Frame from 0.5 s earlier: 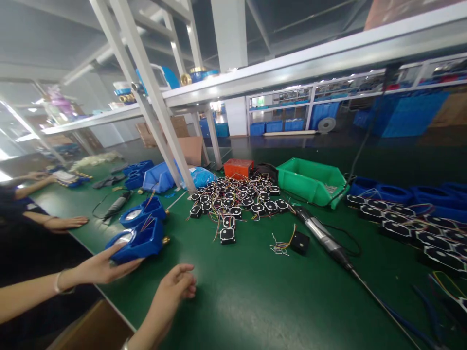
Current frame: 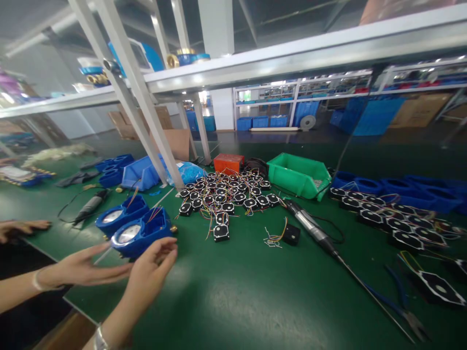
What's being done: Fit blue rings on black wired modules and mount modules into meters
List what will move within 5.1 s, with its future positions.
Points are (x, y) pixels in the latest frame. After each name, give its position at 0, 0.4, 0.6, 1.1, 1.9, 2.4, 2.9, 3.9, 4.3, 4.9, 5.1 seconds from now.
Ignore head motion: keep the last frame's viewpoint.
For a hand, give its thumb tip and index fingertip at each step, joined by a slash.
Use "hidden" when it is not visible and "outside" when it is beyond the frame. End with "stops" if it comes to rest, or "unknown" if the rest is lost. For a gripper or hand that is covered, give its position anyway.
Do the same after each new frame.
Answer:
blue water meter: (144, 234) (143, 235) (145, 235) (194, 263) (256, 315) (261, 317) (258, 310) (261, 312) (260, 311) (258, 308) (258, 308)
blue-handled cutting pliers: (401, 307) (401, 307) (401, 307) (401, 307) (401, 307) (401, 307) (401, 307) (441, 339) (428, 323) outside outside
left hand: (171, 248)/(168, 242) (138, 223)/(134, 222) (135, 223)/(138, 223) (185, 258)/(186, 245) (247, 323)/(228, 282) (241, 313)/(229, 277) (256, 292)/(249, 261) (249, 278)/(250, 287) (247, 275)/(248, 282) stops

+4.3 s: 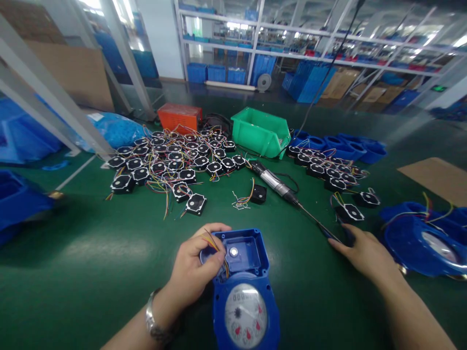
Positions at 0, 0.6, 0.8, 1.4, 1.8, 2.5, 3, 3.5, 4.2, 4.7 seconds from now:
blue water meter: (243, 289) (243, 288) (243, 288) (245, 286) (244, 286) (244, 283) (243, 282) (243, 283) (244, 283) (245, 279)
blue-handled cutting pliers: (346, 236) (324, 281) (318, 275) (361, 295) (296, 238) (244, 234) (245, 234) (245, 237) (303, 210) (279, 242)
left hand: (222, 250)/(223, 257) (219, 251)/(220, 258) (219, 251)/(220, 258) (220, 249)/(222, 256) (218, 248)/(220, 259) (211, 240)/(216, 249) stops
right hand: (330, 236)/(341, 226) (326, 283)/(338, 254) (319, 274)/(327, 248) (361, 302)/(344, 269) (319, 249)/(295, 189) (255, 251)/(246, 206) (251, 253)/(245, 208) (247, 253)/(245, 212) (302, 217)/(304, 180) (252, 211)/(251, 191)

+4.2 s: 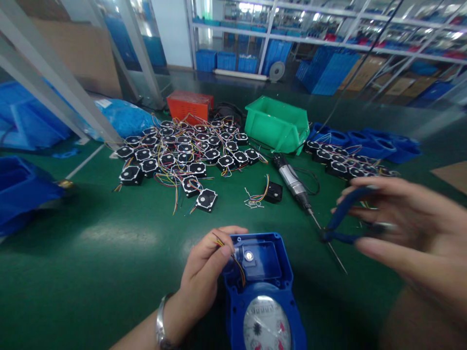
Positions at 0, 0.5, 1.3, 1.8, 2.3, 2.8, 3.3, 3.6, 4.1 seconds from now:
blue water meter: (263, 294) (264, 289) (263, 297) (263, 297) (263, 297) (263, 297) (265, 305) stops
blue-handled cutting pliers: (349, 222) (303, 250) stops
black wired module: (207, 199) (207, 199) (226, 194) (216, 190) (286, 205) (283, 247) (267, 264) (264, 261) (259, 261)
left hand: (228, 244)/(234, 257) (229, 247)/(235, 258) (207, 224)/(209, 215) (207, 218)/(205, 199) (235, 254)/(225, 248) (242, 254)/(245, 268) (232, 257)/(239, 259) (229, 252)/(236, 256) (227, 249)/(233, 252)
right hand: (348, 231)/(346, 183) (270, 213)/(269, 189) (231, 203)/(228, 194) (217, 201)/(215, 187) (296, 225)/(290, 205) (295, 266)/(283, 247) (275, 276)/(261, 262) (274, 273)/(260, 260) (269, 270)/(261, 264)

